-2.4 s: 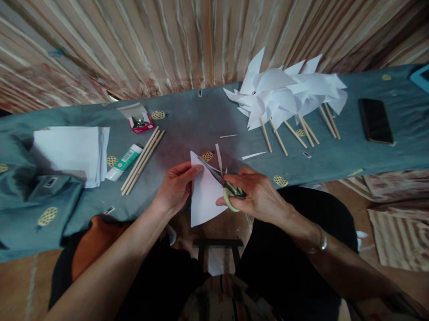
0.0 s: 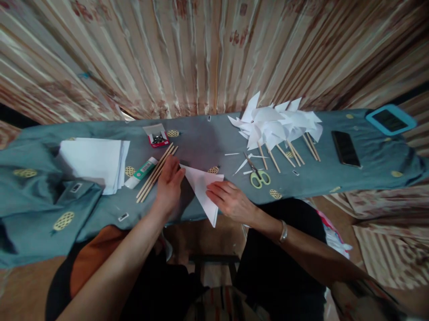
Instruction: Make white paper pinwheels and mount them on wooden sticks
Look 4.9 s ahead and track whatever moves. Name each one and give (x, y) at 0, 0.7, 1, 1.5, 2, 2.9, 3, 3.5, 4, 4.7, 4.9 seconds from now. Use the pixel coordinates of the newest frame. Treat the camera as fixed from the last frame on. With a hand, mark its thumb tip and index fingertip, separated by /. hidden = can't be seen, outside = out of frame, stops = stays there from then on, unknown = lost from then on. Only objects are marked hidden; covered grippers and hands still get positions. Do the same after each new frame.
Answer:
white paper square: (206, 189) (199, 180) (196, 180) (193, 180) (192, 181) (191, 180) (192, 180) (190, 181) (191, 179) stops
left hand: (184, 169)/(183, 157) (197, 203)/(202, 193) (195, 206)/(197, 191) (193, 209)/(195, 193) (193, 210)/(194, 193) (196, 208)/(195, 189) (195, 208)/(195, 189) (195, 207)/(196, 189) (193, 204)/(196, 189) (192, 189)/(195, 186) (193, 190)/(195, 186)
right hand: (213, 200)/(204, 195) (203, 188)/(203, 192) (193, 174)/(193, 178) (189, 173)/(191, 175) (187, 174)/(190, 174) (187, 174)/(189, 173) (187, 174)/(188, 171) (190, 179)/(178, 172) (198, 185)/(190, 186) (203, 186)/(196, 186) (202, 186)/(196, 186)

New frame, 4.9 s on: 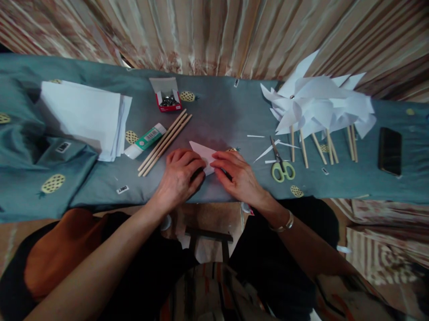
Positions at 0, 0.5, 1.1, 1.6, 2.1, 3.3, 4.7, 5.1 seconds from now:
white paper square: (206, 157) (209, 157) (208, 158) (207, 158) (204, 157) (218, 174) (242, 163) (243, 162)
left hand: (204, 171)/(206, 166) (204, 175)/(206, 168) (203, 177)/(208, 168) (205, 174)/(207, 168) (204, 175)/(207, 168) (204, 172)/(202, 158) (225, 172)/(224, 176) (226, 170)/(222, 170)
right hand: (216, 169)/(208, 167) (217, 180)/(203, 175) (217, 179)/(206, 175) (220, 171)/(210, 167) (214, 162)/(206, 162) (216, 156)/(218, 155) (245, 150)/(245, 151) (247, 148)/(247, 149)

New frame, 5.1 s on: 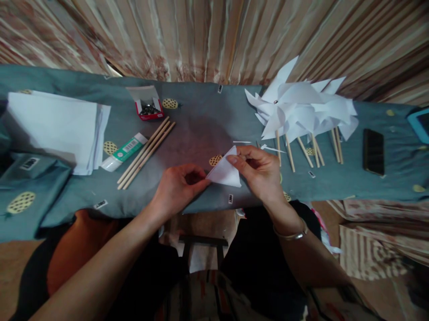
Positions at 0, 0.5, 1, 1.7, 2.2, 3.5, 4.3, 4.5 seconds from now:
white paper square: (226, 171) (227, 172) (218, 182) (217, 183) (205, 173) (205, 179) (217, 184) (225, 192)
left hand: (210, 180)/(207, 179) (215, 182)/(214, 186) (217, 175)/(217, 175) (212, 174)/(208, 184) (203, 170)/(200, 176) (200, 167)/(198, 174) (216, 173)/(210, 176) (225, 181)/(216, 186)
right hand: (228, 158)/(229, 159) (229, 153)/(234, 153) (217, 163)/(217, 163) (210, 160)/(211, 163) (207, 198)/(194, 191) (222, 209)/(209, 196) (238, 179)/(235, 166) (226, 167)/(225, 166)

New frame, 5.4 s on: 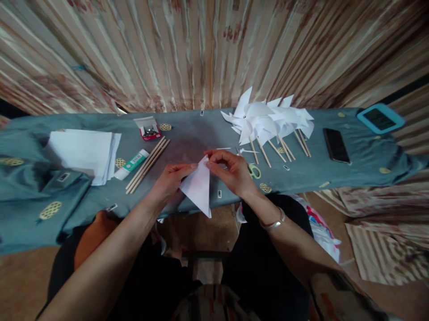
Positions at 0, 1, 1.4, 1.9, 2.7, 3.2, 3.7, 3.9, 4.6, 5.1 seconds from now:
white paper square: (199, 185) (172, 167) (175, 168) (182, 173) (195, 163) (195, 153) (194, 151) (191, 145) (182, 136) (158, 120)
green-handled scissors: (251, 167) (251, 167) (251, 167) (251, 167) (251, 167) (251, 167) (251, 167) (251, 167) (245, 166) (215, 170)
left hand: (200, 167)/(198, 174) (168, 137)/(172, 147) (168, 141)/(174, 150) (174, 146)/(178, 151) (194, 165)/(193, 160) (181, 157)/(177, 154) (180, 151)/(179, 149) (176, 147)/(175, 145) (167, 138)/(168, 139) (140, 127)/(144, 124)
right hand: (207, 164)/(209, 167) (194, 177)/(198, 185) (187, 179)/(188, 179) (196, 171)/(193, 164) (205, 154)/(203, 159) (222, 148)/(222, 151) (223, 149)/(221, 151) (233, 146)/(229, 151) (248, 173)/(249, 169) (221, 171)/(216, 168)

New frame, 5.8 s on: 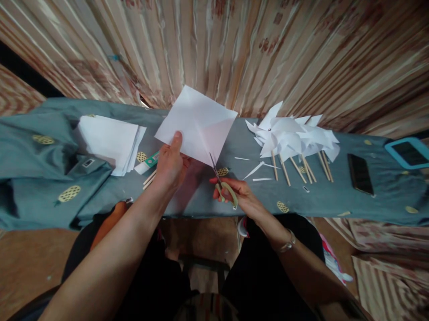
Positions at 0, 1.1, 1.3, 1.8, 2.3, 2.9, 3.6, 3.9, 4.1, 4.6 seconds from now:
white paper square: (198, 125) (200, 128) (199, 129) (199, 130) (200, 130) (207, 135) (207, 135) (212, 139) (212, 139) (215, 141)
left hand: (181, 128)/(187, 128) (182, 135)/(188, 127) (182, 134)/(188, 127) (182, 134)/(186, 128) (183, 134)/(187, 128) (188, 140)/(194, 134) (189, 141)/(196, 134) (194, 143)/(199, 138) (195, 143)/(200, 139) (197, 144)/(201, 142)
right hand: (219, 191)/(210, 184) (219, 192)/(211, 184) (218, 192)/(211, 184) (216, 192)/(210, 186) (216, 193)/(211, 186) (219, 190)/(213, 185) (218, 190)/(215, 184) (219, 189)/(216, 185) stops

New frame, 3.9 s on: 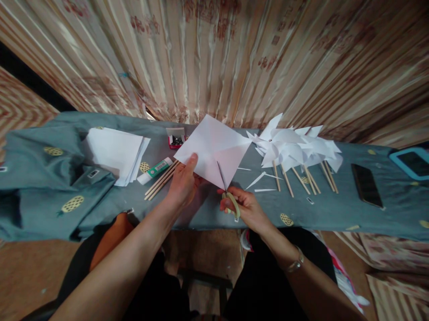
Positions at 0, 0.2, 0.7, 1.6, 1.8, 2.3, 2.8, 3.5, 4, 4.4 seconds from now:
white paper square: (214, 151) (214, 151) (217, 153) (218, 154) (218, 155) (215, 154) (214, 160) (239, 178) (233, 160) (206, 148)
green-handled scissors: (227, 193) (227, 192) (228, 192) (230, 192) (230, 192) (226, 195) (275, 176) (273, 172) (267, 165) (249, 178)
left hand: (196, 154)/(201, 150) (197, 154)/(202, 151) (199, 155)/(203, 154) (204, 155)/(206, 157) (205, 156)/(206, 159) (198, 154)/(201, 153) (196, 156)/(198, 155) (213, 159)/(225, 167) (227, 168)/(228, 167) (191, 151)/(198, 147)
right hand: (221, 201)/(218, 197) (221, 200)/(218, 197) (222, 199)/(220, 199) (223, 197)/(222, 200) (222, 197)/(225, 202) (221, 201)/(218, 202) (271, 178)/(260, 178) (256, 179)/(258, 175) (253, 166)/(254, 167) (247, 176)/(236, 181)

